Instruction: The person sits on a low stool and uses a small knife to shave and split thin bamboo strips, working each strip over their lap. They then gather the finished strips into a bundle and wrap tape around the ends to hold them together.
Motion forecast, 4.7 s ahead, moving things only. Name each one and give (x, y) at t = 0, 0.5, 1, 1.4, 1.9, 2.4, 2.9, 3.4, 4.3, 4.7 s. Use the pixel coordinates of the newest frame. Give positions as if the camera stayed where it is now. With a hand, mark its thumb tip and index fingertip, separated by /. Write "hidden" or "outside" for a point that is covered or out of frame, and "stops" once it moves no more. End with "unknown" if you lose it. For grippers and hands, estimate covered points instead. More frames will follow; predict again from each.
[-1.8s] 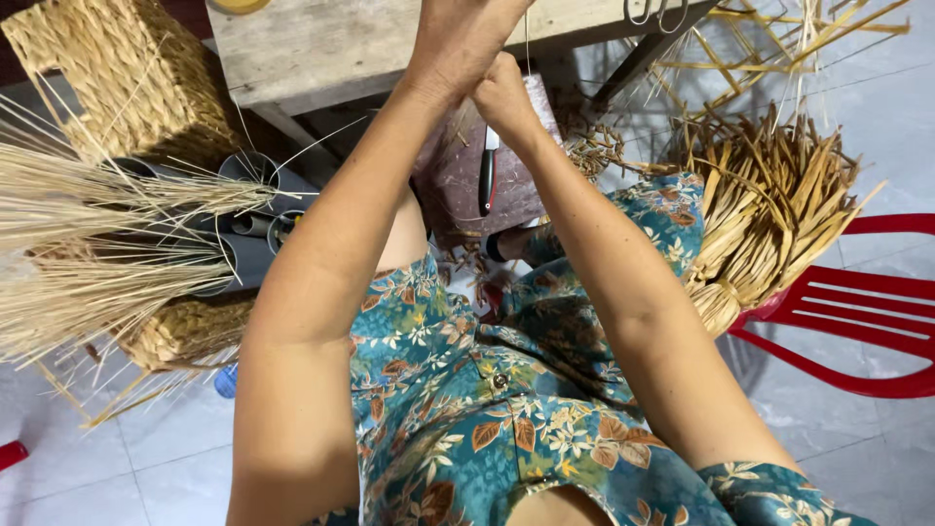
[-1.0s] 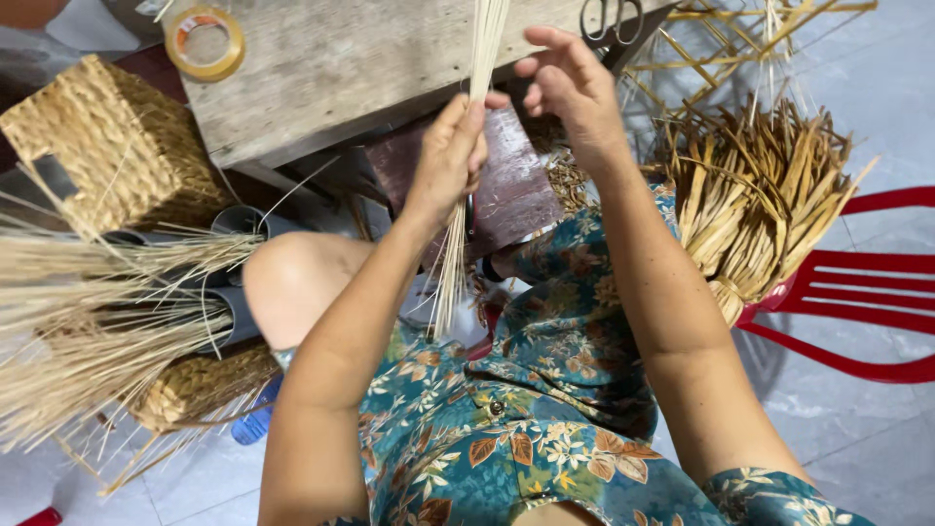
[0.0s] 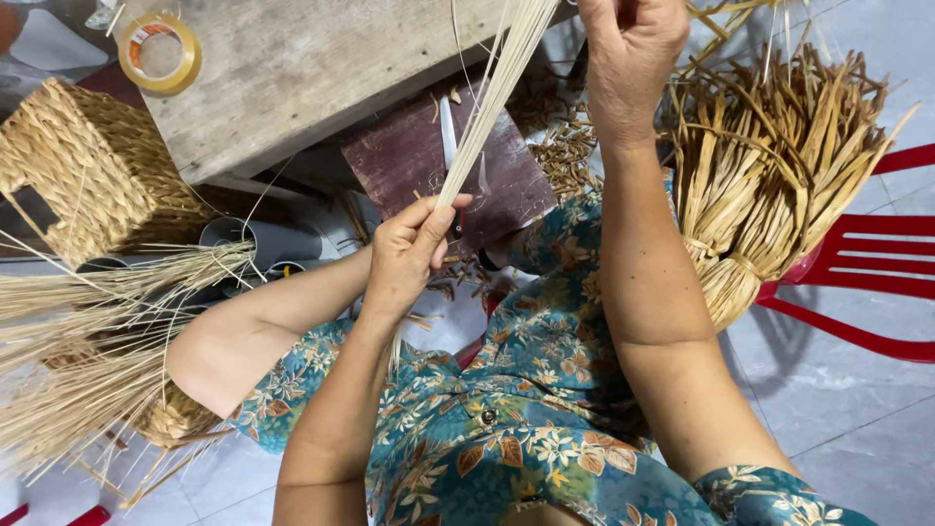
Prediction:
bundle of thin pale bamboo strips: (470, 153) (459, 155) (420, 146) (417, 133) (365, 114) (456, 124) (443, 139) (468, 146) (467, 148) (431, 138)
left hand: (450, 210)/(466, 200) (452, 198)/(471, 190) (420, 166)/(441, 170) (416, 148)/(436, 146) (371, 124)/(386, 106) (456, 149)/(466, 130) (441, 171)/(455, 149) (464, 179)/(461, 146) (462, 186)/(464, 155) (419, 169)/(439, 138)
right hand: outside/(595, 1) (490, 109)/(500, 104) (525, 114)/(525, 118) (574, 72)/(568, 87) (818, 22)/(788, 28) (476, 121)/(488, 87) (643, 14)/(645, 23) (485, 92)/(496, 74) (458, 120)/(468, 111) (468, 261)/(465, 254)

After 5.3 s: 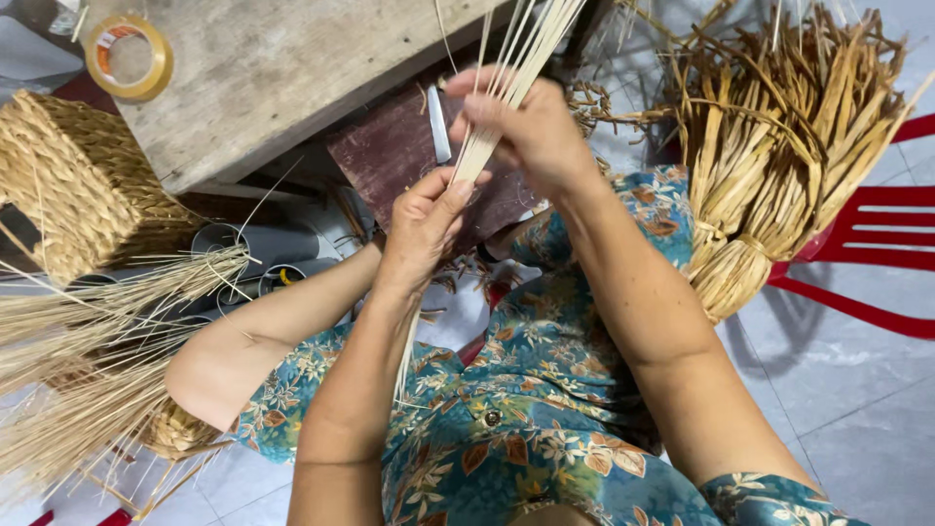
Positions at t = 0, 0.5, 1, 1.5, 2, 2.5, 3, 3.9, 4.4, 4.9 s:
bundle of thin pale bamboo strips: (481, 139) (415, 119) (460, 124) (390, 125) (433, 101) (456, 134) (459, 114) (401, 101) (452, 135) (306, 86)
left hand: (466, 182)/(483, 178) (344, 211)/(361, 202) (429, 178)/(444, 185) (296, 192)/(315, 203) (386, 131)/(387, 149) (382, 159)/(376, 176) (396, 144)/(394, 174) (352, 146)/(346, 183) (384, 175)/(384, 189) (281, 136)/(294, 149)
right hand: (474, 96)/(462, 75) outside (454, 115)/(430, 111) outside (465, 98)/(465, 71) (750, 2)/(725, 34) (497, 111)/(502, 54) (821, 20)/(766, 6) (506, 54)/(508, 33) outside/(931, 30)

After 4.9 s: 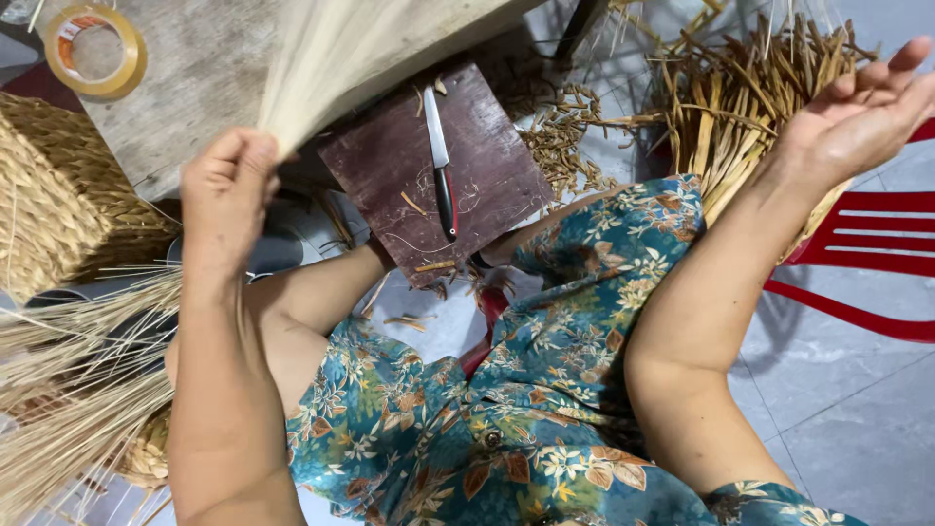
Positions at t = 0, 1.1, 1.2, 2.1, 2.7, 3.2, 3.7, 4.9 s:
bundle of thin pale bamboo strips: (304, 88) (485, 77) (452, 100) (329, 107) (504, 145) (414, 113) (443, 142) (544, 156)
left hand: (276, 142)/(289, 155) (387, 169)/(378, 160) (437, 180)/(439, 163) (328, 108)/(361, 107) (452, 203)/(471, 199) (413, 172)/(440, 171) (421, 196)/(438, 198) (434, 231)/(457, 236)
right hand: outside/(929, 44) (599, 61)/(555, 69) (538, 88)/(496, 93) (467, 83)/(449, 42) outside/(644, 1) (619, 53)/(583, 34) (493, 71)/(489, 79) outside/(740, 6)

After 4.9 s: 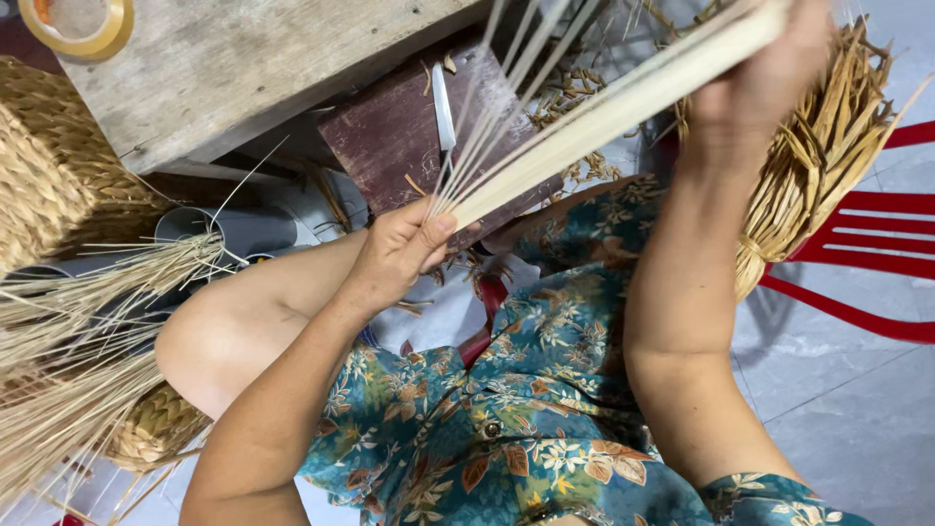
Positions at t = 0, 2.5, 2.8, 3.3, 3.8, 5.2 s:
bundle of thin pale bamboo strips: (562, 143) (232, 157) (209, 220) (66, 251) (251, 174) (497, 186)
small knife with black and red handle: (446, 143) (446, 143) (445, 150) (489, 83) hidden hidden
left hand: (447, 218)/(469, 223) (42, 123)/(100, 143) outside/(91, 206) (26, 276)/(86, 210) (277, 195)/(301, 186) (492, 316)/(490, 316)
right hand: outside (427, 191)/(430, 154) (442, 198)/(453, 151) (524, 130)/(511, 95) unknown

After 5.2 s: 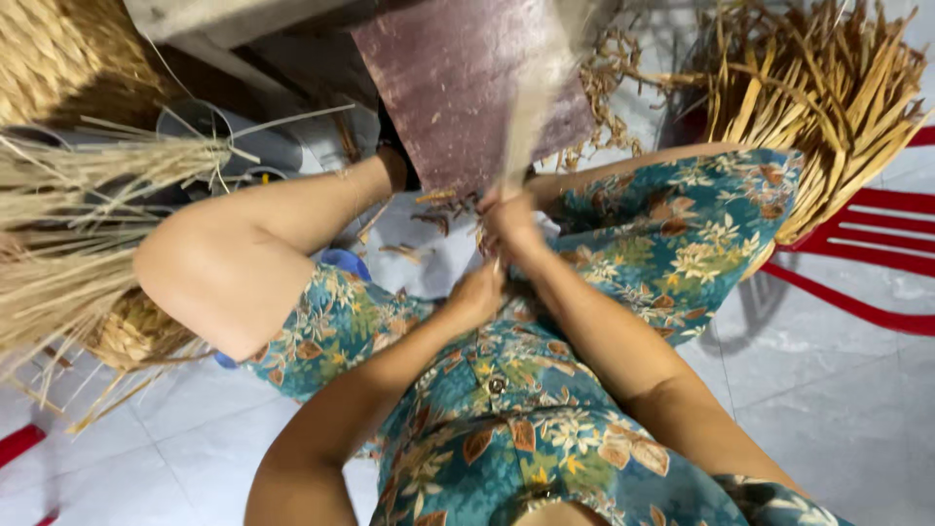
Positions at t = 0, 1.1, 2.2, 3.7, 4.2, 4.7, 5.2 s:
bundle of thin pale bamboo strips: (529, 124) (571, 99) outside outside outside outside outside
single flat bamboo strip: hidden hidden hidden hidden (635, 187) (623, 180) outside
left hand: (503, 260)/(500, 262) (500, 260)/(497, 249) outside outside outside outside outside
right hand: (484, 190)/(481, 199) (516, 173)/(500, 189) (421, 123)/(409, 65) unknown

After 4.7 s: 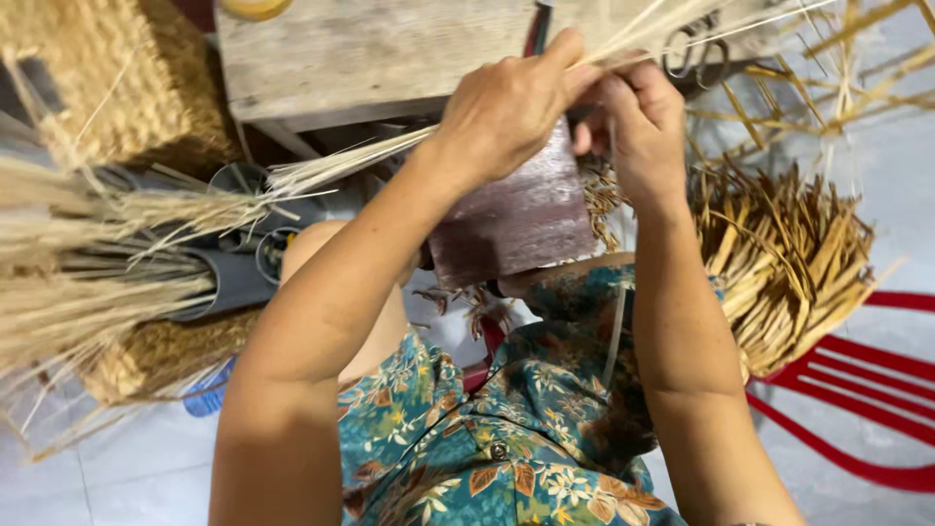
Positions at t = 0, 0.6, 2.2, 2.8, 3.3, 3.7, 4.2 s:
bundle of thin pale bamboo strips: (562, 80) (504, 93) (452, 107) (407, 118) (427, 157) (424, 145) (523, 67)
single flat bamboo strip: (621, 300) (595, 87) hidden (576, 179) (579, 67) (681, 197) (688, 194)
left hand: (591, 76)/(574, 56) (570, 50)/(572, 53) (552, 52)/(566, 44) (542, 61)/(550, 42) (560, 68)/(572, 38) (585, 46)/(584, 55) (557, 33)/(565, 19)
right hand: (611, 80)/(596, 84) (607, 94)/(583, 96) (732, 50)/(722, 69) (560, 91)/(540, 95) (577, 81)/(562, 65) (573, 82)/(565, 80) (578, 80)/(588, 72)

